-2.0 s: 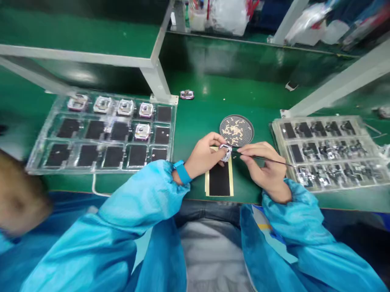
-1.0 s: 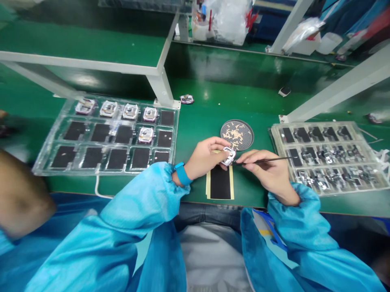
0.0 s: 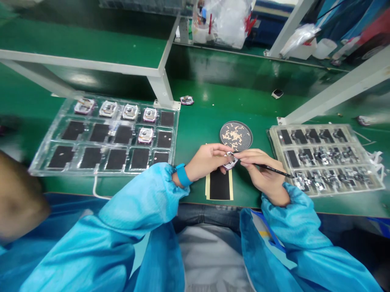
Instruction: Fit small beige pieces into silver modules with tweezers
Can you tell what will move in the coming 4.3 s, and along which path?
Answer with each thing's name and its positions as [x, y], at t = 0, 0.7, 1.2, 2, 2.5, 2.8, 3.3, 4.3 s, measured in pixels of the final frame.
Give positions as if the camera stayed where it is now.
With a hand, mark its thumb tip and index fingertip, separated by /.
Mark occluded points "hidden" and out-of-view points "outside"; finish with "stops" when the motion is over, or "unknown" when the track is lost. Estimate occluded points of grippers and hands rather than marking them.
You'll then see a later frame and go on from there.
black tweezers: [264, 166] [267, 169] [263, 172] [336, 149] [321, 158] [324, 150] [253, 147] [249, 145]
silver module with purple rim: [230, 161] [233, 164] [231, 164] [237, 162] [238, 160] [230, 160] [228, 150] [231, 149]
small screen with circuit board: hidden hidden hidden hidden hidden [299, 156] [230, 147] [229, 147]
left hand: [237, 160]/[234, 152] [237, 161]/[235, 153] [237, 161]/[234, 153] [233, 162]/[230, 153] [234, 153]/[231, 151] [229, 151]/[233, 150] [226, 158]/[231, 141] [231, 155]/[233, 139]
right hand: [242, 163]/[242, 162] [246, 166]/[247, 164] [242, 168]/[242, 167] [317, 151]/[319, 154] [308, 161]/[315, 162] [301, 148]/[309, 148] [234, 152]/[235, 156] [234, 149]/[239, 160]

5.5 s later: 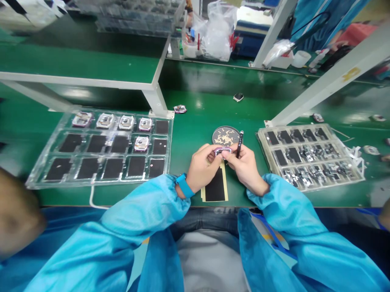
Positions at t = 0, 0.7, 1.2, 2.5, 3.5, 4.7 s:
black tweezers: [239, 146] [241, 147] [235, 154] [240, 144] [242, 153] [238, 152]
silver module with purple rim: [222, 152] [221, 152] [218, 152] [170, 98] stops
silver module with purple rim: [179, 109] [179, 109] [179, 109] hidden [229, 125] [211, 160]
right hand: [222, 152]/[229, 153] [229, 148]/[226, 147] [224, 155]/[223, 153] [237, 144]/[234, 146] [234, 159]/[233, 156] [229, 158]/[231, 157]

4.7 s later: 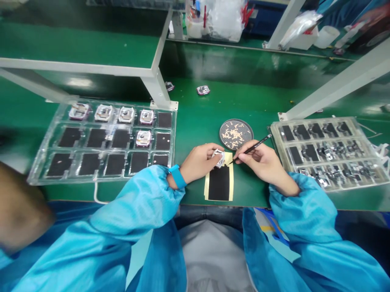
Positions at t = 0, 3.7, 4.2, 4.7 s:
left hand: [223, 156]/[224, 152] [221, 147]/[224, 145] stops

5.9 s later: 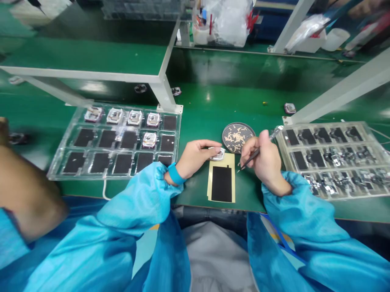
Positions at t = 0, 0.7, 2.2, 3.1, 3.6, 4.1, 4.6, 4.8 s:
black tweezers: [256, 153] [253, 146] [324, 182] [239, 147] [240, 145] stops
small screen with circuit board: hidden hidden [309, 184] [221, 145] stops
left hand: [224, 149]/[221, 145] [220, 149]/[218, 140] [221, 154]/[224, 147] [220, 157]/[225, 139] [225, 156]/[226, 140] stops
right hand: [263, 130]/[243, 153] [234, 143]/[234, 140] [314, 187]/[321, 188] [224, 151]/[227, 156] [225, 149]/[228, 156] [225, 148]/[231, 157] [225, 148]/[231, 148] [224, 149]/[228, 145]

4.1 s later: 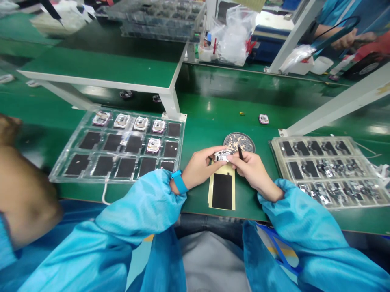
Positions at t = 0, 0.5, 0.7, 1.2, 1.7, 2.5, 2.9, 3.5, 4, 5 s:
black tweezers: [240, 153] [242, 154] [242, 153] [241, 154] [240, 154] [238, 158] [252, 147] [260, 146] [246, 156] [254, 156]
silver module with purple rim: [222, 157] [222, 156] [224, 155] [226, 155] [227, 155] [225, 157] [226, 143] [195, 108] stops
silver module with purple rim: [263, 118] [263, 118] [263, 118] [263, 118] [263, 118] [263, 118] [263, 118] [251, 116] [247, 125] [229, 163]
left hand: [226, 162]/[227, 147] [228, 161]/[226, 147] [229, 162]/[228, 148] [224, 160]/[226, 154] [224, 159]/[226, 152] [222, 159]/[227, 151] [219, 140]/[222, 134] [248, 121]/[246, 111] [233, 122]/[226, 130] [227, 161]/[225, 162]
right hand: [227, 156]/[232, 165] [227, 156]/[232, 156] [226, 157]/[230, 153] [223, 157]/[225, 158] [223, 155]/[227, 157] [228, 159]/[228, 157] [245, 145]/[242, 146] [257, 142]/[245, 152] [236, 163]/[237, 159] [245, 161]/[245, 160]

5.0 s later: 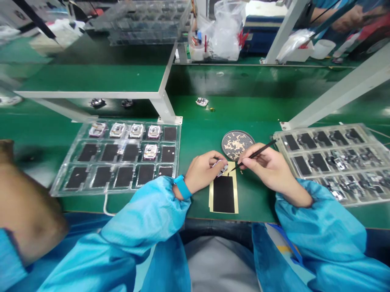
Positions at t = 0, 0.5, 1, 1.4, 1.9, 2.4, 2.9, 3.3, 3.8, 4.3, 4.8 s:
black tweezers: [253, 155] [257, 159] [254, 159] [253, 159] [253, 160] [250, 160] [245, 160] [254, 163] [255, 162] [250, 150] [362, 162]
silver module with purple rim: [221, 167] [221, 166] [219, 165] [218, 165] [218, 165] [217, 164] [215, 160] [222, 168] [222, 168] [223, 164] [225, 168]
left hand: [226, 161]/[224, 163] [226, 164]/[223, 161] [224, 162]/[222, 160] [224, 163]/[221, 160] [224, 162]/[221, 159] [224, 163]/[221, 159] [223, 159]/[220, 154] [229, 170]/[228, 160] [229, 170]/[229, 160] [227, 166]/[227, 159] [230, 164]/[226, 158]
right hand: [243, 161]/[244, 160] [241, 164]/[241, 160] [239, 165]/[237, 160] [238, 165]/[237, 160] [238, 165]/[237, 161] [236, 167]/[236, 163] [238, 166]/[239, 164] [235, 167]/[237, 162] [235, 166]/[238, 161] [242, 150]/[242, 153] [340, 157]/[351, 166]

